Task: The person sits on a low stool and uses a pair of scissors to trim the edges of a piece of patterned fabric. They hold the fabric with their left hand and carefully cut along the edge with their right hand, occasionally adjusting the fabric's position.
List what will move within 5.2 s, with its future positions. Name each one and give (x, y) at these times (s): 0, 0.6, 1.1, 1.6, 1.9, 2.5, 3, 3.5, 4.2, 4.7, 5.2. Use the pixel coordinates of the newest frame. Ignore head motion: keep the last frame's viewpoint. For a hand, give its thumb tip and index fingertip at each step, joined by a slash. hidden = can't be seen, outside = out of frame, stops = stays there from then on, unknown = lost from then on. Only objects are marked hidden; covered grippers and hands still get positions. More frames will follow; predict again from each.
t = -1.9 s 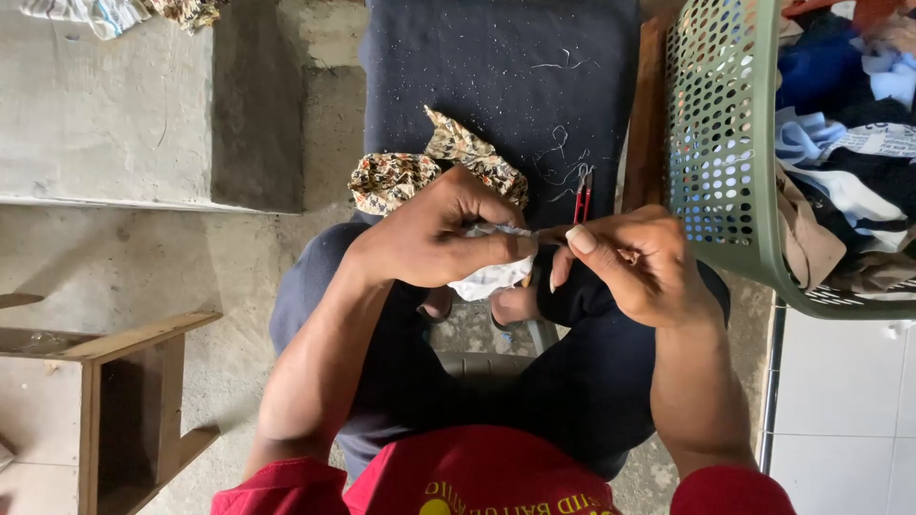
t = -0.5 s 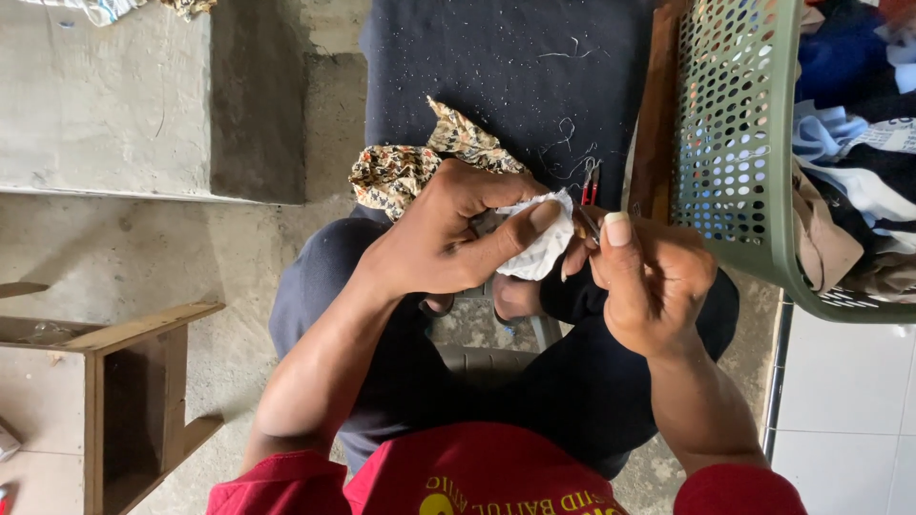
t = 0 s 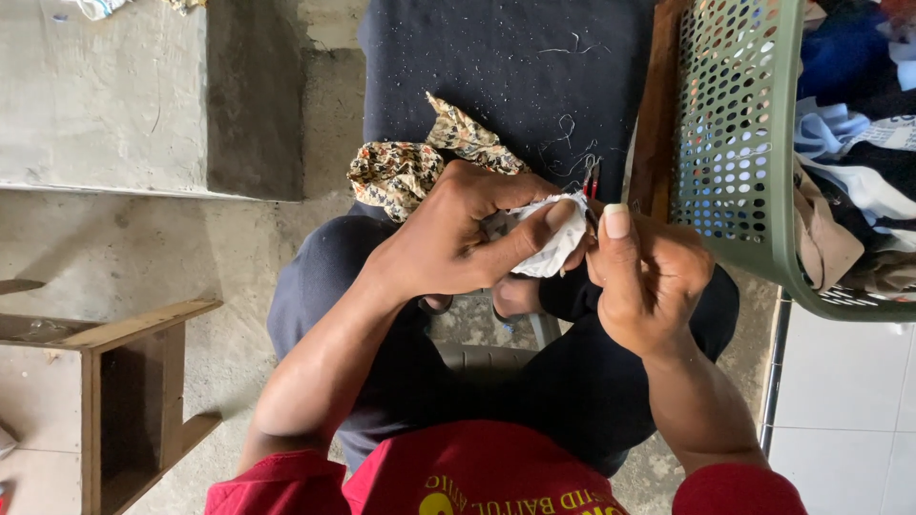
small thread snips with white handle: (594, 222) (594, 219) (592, 218) (595, 219) (590, 217) (592, 215) (590, 217) (592, 216) (605, 223) (626, 229) (685, 166)
left hand: (573, 211)/(591, 219) (567, 208)/(583, 223) (565, 208)/(580, 223) (567, 207)/(584, 223) (567, 205)/(584, 221) (564, 208)/(582, 226) (563, 210)/(577, 231) (560, 208)/(575, 226) (560, 208)/(567, 233) (569, 224)/(547, 257) (560, 211)/(554, 246)
right hand: (617, 214)/(607, 294) (616, 213)/(603, 294) (612, 210)/(600, 287) (619, 210)/(610, 292) (612, 210)/(599, 290) (614, 210)/(603, 284) (612, 201)/(600, 285) (609, 208)/(599, 287) (626, 205)/(581, 246) (569, 224)/(578, 191) (634, 158)/(642, 139)

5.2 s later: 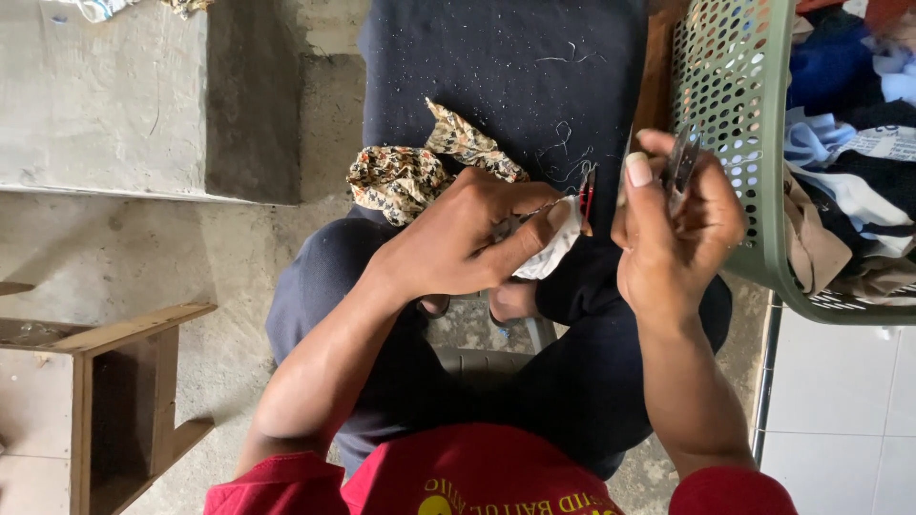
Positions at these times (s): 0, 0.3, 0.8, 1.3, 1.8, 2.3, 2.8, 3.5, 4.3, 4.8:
white and grey patterned fabric: (545, 243) (544, 247) (540, 249) (541, 252) (534, 252) (527, 248) (513, 241) (584, 175) (519, 138) (510, 154)
small thread snips with white handle: (681, 169) (625, 216) (589, 223) (589, 220) (613, 220) (622, 200) (689, 174) outside (801, 114) (693, 171)
left hand: (563, 210)/(556, 245) (563, 216)/(559, 250) (559, 215)/(563, 245) (559, 215)/(559, 251) (563, 219)/(551, 244) (565, 221)/(558, 237) (499, 258)/(470, 255) (395, 116)/(416, 103) (468, 86)/(423, 59) (579, 106)/outside
right hand: (632, 161)/(639, 143) (651, 204)/(607, 185) (603, 212)/(591, 276) (608, 206)/(592, 265) (567, 209)/(574, 211) (578, 191)/(582, 208) (644, 166)/(632, 190) outside (740, 101)/(739, 139) (616, 200)/(647, 110)

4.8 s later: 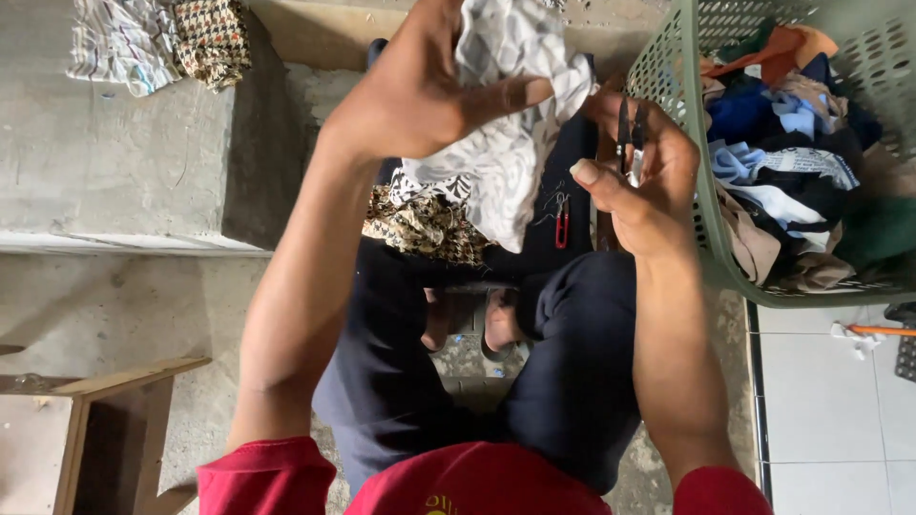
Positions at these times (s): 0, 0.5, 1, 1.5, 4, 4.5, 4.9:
white and grey patterned fabric: (501, 122) (490, 127) (499, 184) (486, 108) (464, 119) (463, 117) (470, 124)
small thread snips with white handle: (631, 140) (614, 129) (559, 125) (583, 112) (581, 138) stops
right hand: (580, 165)/(595, 104) (571, 169)/(586, 159) (518, 145)/(538, 149) (538, 144)/(560, 143) (586, 130)/(581, 178) (588, 131)/(586, 182) (591, 131)/(583, 184)

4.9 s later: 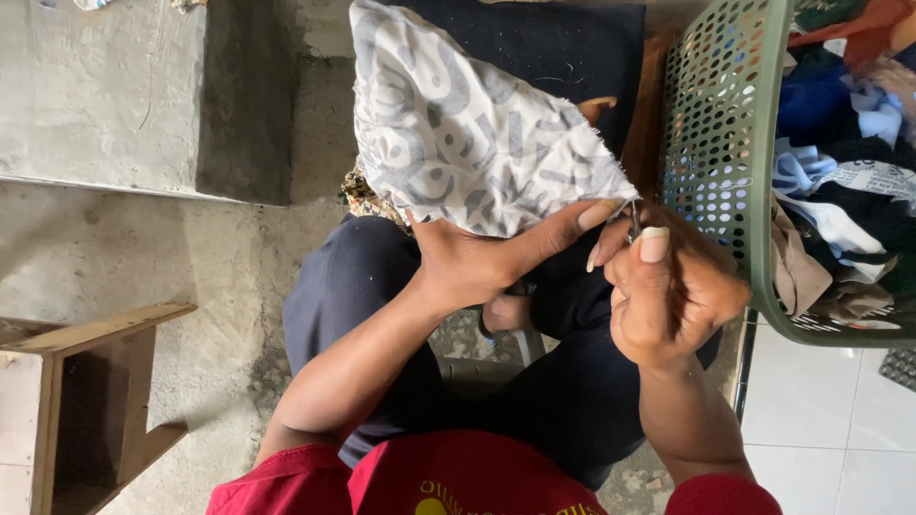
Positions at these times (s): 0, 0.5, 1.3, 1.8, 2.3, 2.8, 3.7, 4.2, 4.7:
small thread snips with white handle: (634, 225) (645, 226) (696, 231) (675, 230) (643, 235) stops
left hand: (464, 185)/(585, 209) (463, 197)/(598, 220) (603, 242)/(599, 163) (489, 167)/(585, 215) (534, 222)/(567, 192) (487, 172)/(583, 227) (502, 184)/(583, 228) (566, 235)/(579, 201) (532, 224)/(582, 208)
right hand: (651, 235)/(621, 290) (662, 231)/(626, 291) (628, 221)/(638, 226) (698, 240)/(658, 259) (667, 226)/(641, 270) (667, 222)/(640, 277) (661, 219)/(653, 289) (664, 219)/(658, 294) (663, 217)/(648, 286)

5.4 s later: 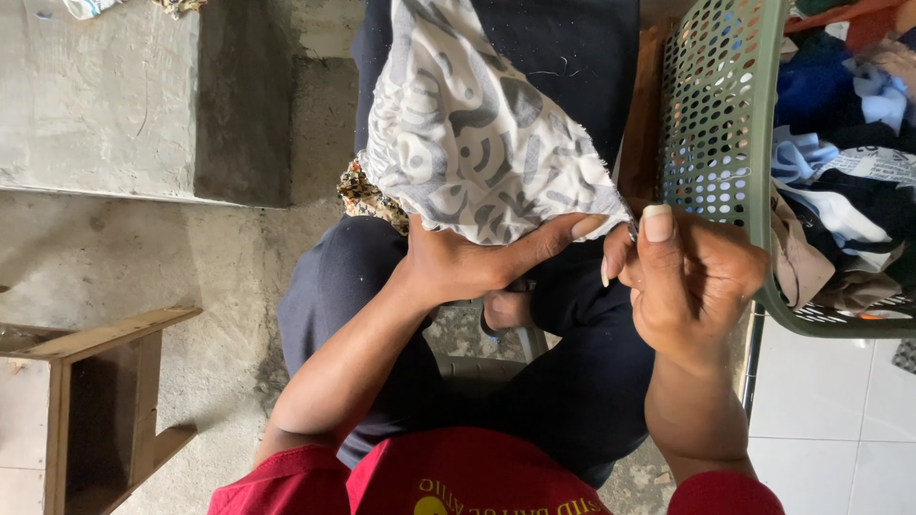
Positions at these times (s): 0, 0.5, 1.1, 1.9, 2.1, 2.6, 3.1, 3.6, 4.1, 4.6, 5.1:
white and grey patterned fabric: (469, 146) (469, 146) (483, 149) (497, 154) (502, 155) (512, 159) (512, 162) (511, 162) (515, 163) (513, 166) (525, 174)
small thread snips with white handle: (633, 230) (631, 231) (643, 223) (624, 207) (622, 207) (624, 211) (624, 209) (623, 210) (625, 213) (628, 207) (671, 231)
left hand: (545, 227)/(575, 200) (550, 227)/(569, 197) (547, 231)/(584, 206) (547, 217)/(571, 187) (555, 215)/(576, 194) (554, 215)/(579, 198) (549, 216)/(582, 201) (557, 217)/(585, 199) (555, 223)/(582, 195) (590, 203)/(565, 227) (599, 232)/(591, 207)
right hand: (650, 212)/(642, 285) (647, 210)/(638, 281) (662, 203)/(651, 273) (641, 204)/(625, 264) (639, 209)/(612, 251) (643, 204)/(627, 264) (644, 199)/(633, 271) (643, 199)/(621, 271) (643, 200)/(621, 273) (652, 200)/(613, 263) (617, 207)/(625, 227)

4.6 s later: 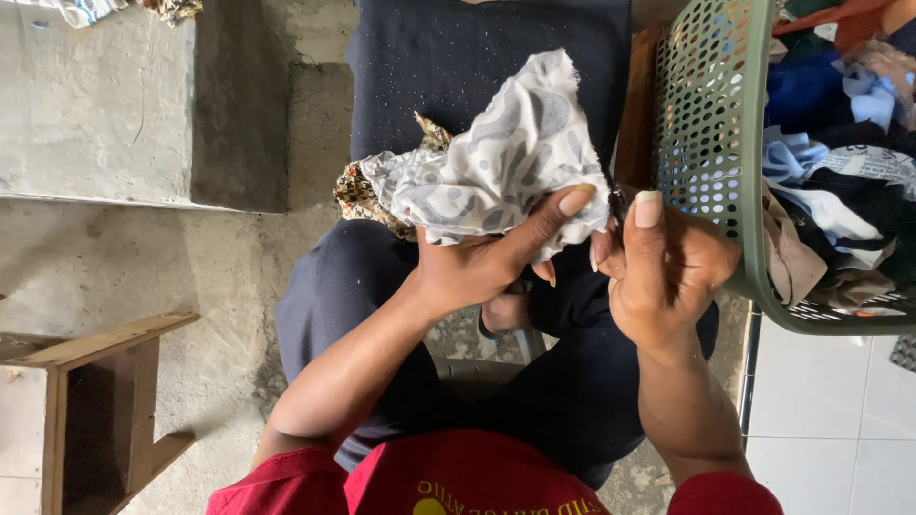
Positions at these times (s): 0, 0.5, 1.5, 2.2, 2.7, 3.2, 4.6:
small thread snips with white handle: (618, 206) (661, 229) (646, 241) (617, 232) stops
left hand: (579, 201)/(556, 225) (590, 230)/(581, 206) (558, 221)/(567, 188) (578, 226)/(572, 194) (525, 230)/(560, 207) (520, 226)/(557, 204) (555, 230)/(566, 204)
right hand: (641, 198)/(605, 261) (608, 206)/(616, 226) (616, 233)/(613, 227) (637, 236)/(601, 256) (632, 228)/(593, 212) (630, 230)/(598, 238) (631, 230)/(597, 229)

